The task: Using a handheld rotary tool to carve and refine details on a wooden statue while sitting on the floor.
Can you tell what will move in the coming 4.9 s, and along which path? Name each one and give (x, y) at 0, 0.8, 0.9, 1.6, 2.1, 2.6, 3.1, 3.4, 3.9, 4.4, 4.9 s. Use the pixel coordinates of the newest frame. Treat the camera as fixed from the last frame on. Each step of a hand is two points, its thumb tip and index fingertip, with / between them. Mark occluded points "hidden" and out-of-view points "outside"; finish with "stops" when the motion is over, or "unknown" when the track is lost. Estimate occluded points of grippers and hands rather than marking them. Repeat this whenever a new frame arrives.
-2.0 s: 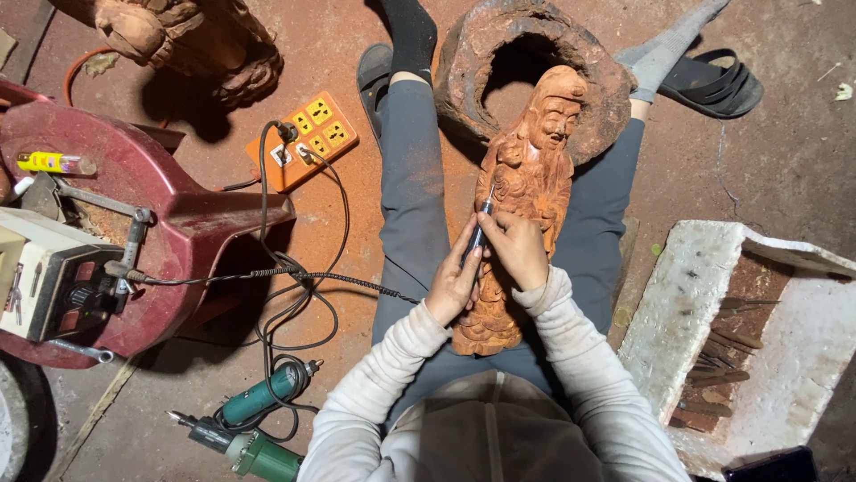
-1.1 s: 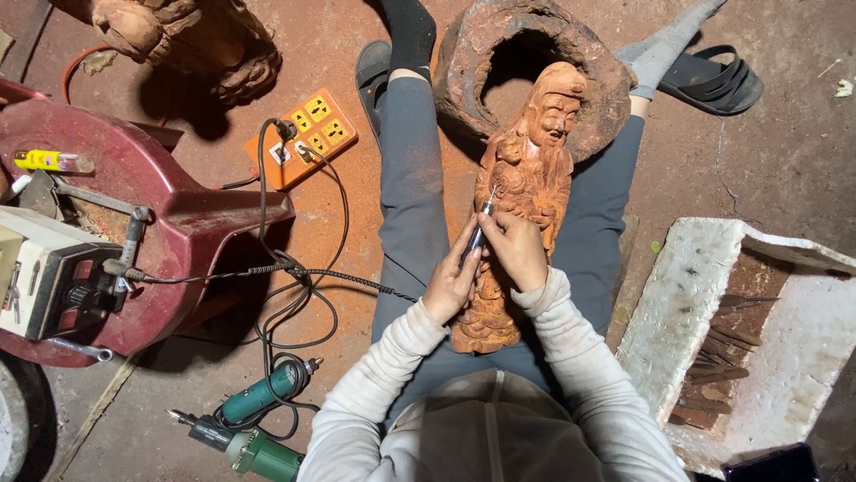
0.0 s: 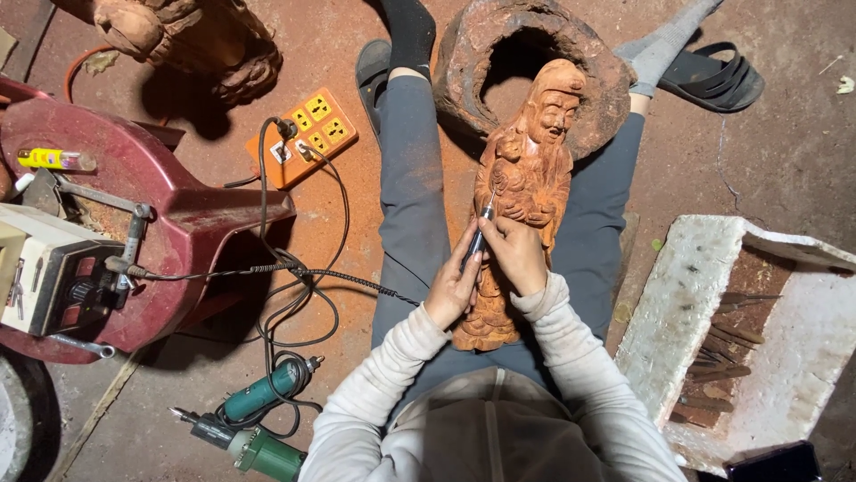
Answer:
black pen-shaped rotary carving tool: (477, 240) (476, 239) (474, 239) (474, 231) (477, 229) (475, 251) (498, 285) (500, 297) (511, 293) stops
left hand: (474, 255)/(473, 220) (473, 255)/(472, 220) (473, 254)/(472, 219) (472, 249)/(470, 215) (478, 244)/(476, 207) (470, 263)/(467, 228) (494, 305)/(488, 264) (497, 318)/(492, 277) (511, 318)/(499, 269) (511, 319)/(494, 271) (520, 315)/(496, 267)
right hand: (481, 221)/(482, 246) (481, 222)/(479, 244) (481, 220)/(479, 242) (479, 213)/(477, 234) (481, 209)/(481, 231) (477, 227)/(479, 249) (503, 257)/(503, 282) (505, 268)/(506, 296) (514, 255)/(511, 281) (512, 256)/(514, 282) (511, 252)/(512, 275)

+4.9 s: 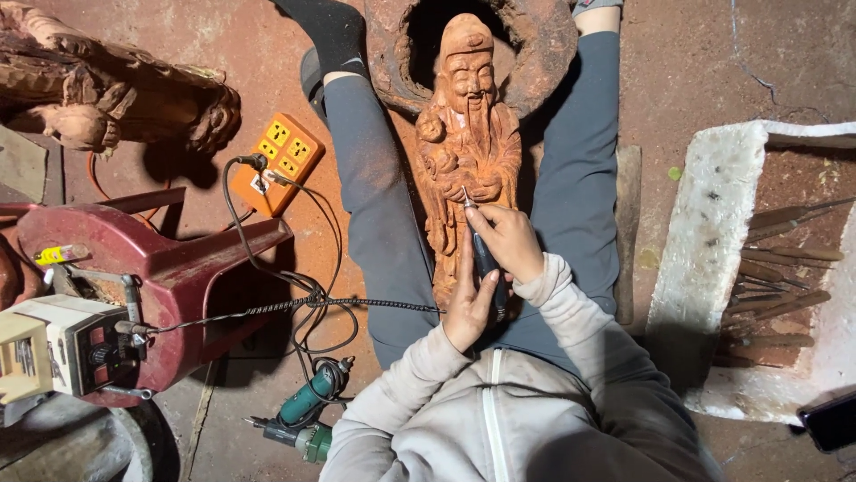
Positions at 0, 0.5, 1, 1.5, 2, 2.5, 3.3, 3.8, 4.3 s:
right hand: (468, 211)/(480, 234) (469, 209)/(478, 233) (472, 206)/(476, 226) (473, 207)/(475, 229) (465, 201)/(468, 222) (468, 198)/(478, 220) (459, 206)/(466, 225) stops

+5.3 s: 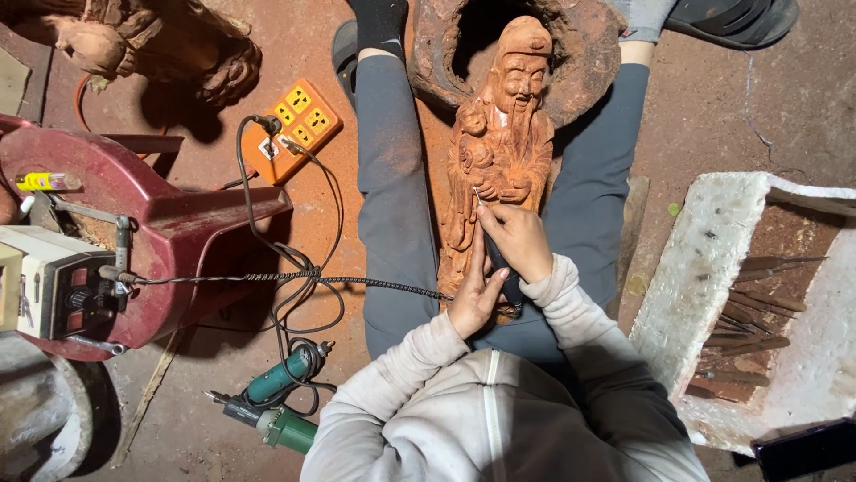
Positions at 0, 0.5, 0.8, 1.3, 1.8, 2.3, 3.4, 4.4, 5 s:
black pen-shaped rotary carving tool: (496, 254) (455, 243) (432, 224) (433, 217) (433, 216) (436, 219) (435, 204) (439, 211) (432, 220)
left hand: (499, 265)/(472, 223) (456, 265)/(459, 230) (432, 243)/(439, 208) (428, 231)/(436, 199) (429, 232)/(436, 199) (434, 236)/(437, 199) (428, 220)/(440, 187) (432, 227)/(442, 192) (426, 241)/(429, 201)
right hand: (480, 208)/(489, 232) (465, 219)/(460, 232) (452, 202)/(440, 215) (457, 197)/(441, 206) (457, 198)/(441, 207) (456, 196)/(441, 206) (460, 190)/(444, 198) (460, 193)/(445, 202) (448, 199)/(435, 210)

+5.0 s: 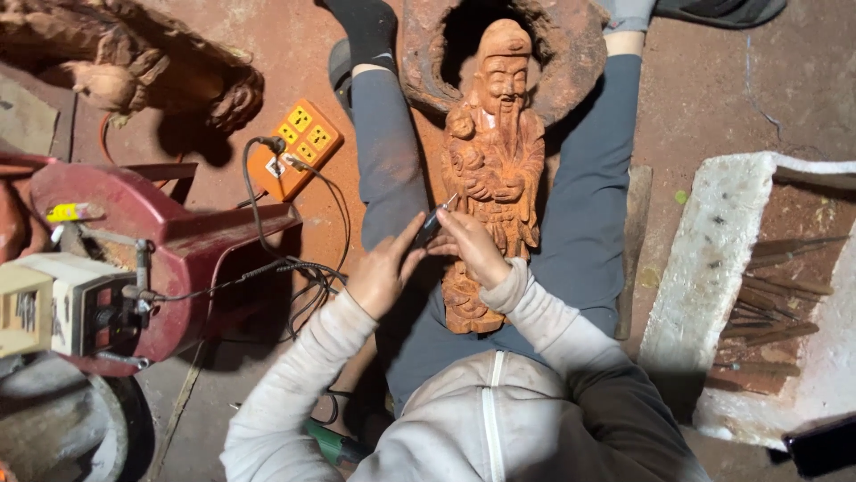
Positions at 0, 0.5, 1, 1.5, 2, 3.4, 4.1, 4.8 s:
black pen-shaped rotary carving tool: (427, 232) (295, 272) (14, 197) (15, 191) (10, 214) hidden hidden hidden
left hand: (420, 253)/(421, 214) (310, 285)/(293, 263) (36, 225)/outside (38, 216)/outside (23, 245)/outside (100, 252)/(94, 248) (105, 255)/(109, 265) (409, 271)/(388, 230)
right hand: (441, 210)/(430, 222) (414, 243)/(407, 249) (439, 236)/(429, 238) (437, 231)/(427, 233) (446, 227)/(437, 231) (497, 230)/(488, 230) (511, 234)/(500, 235) (516, 258)/(522, 235)

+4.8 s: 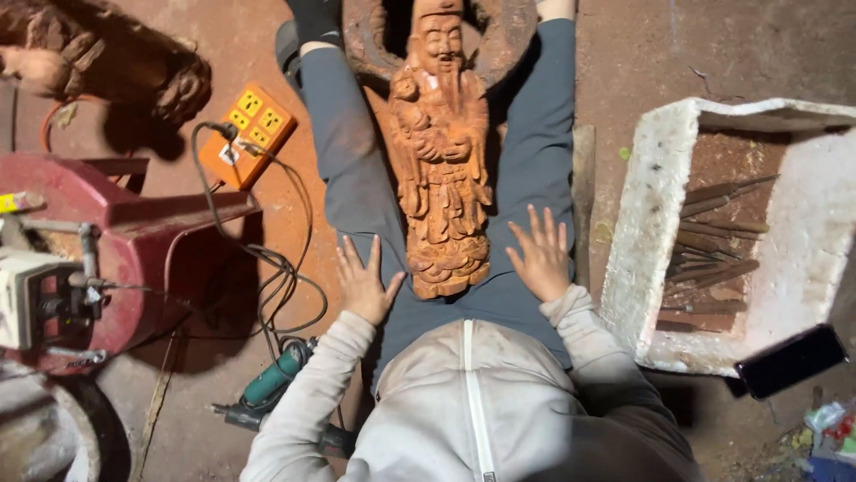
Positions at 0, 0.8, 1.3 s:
left hand: (403, 275)/(377, 237) (376, 271)/(388, 249) (377, 277)/(389, 256)
right hand: (509, 248)/(511, 225) (525, 243)/(519, 241) (663, 262)/(671, 253)

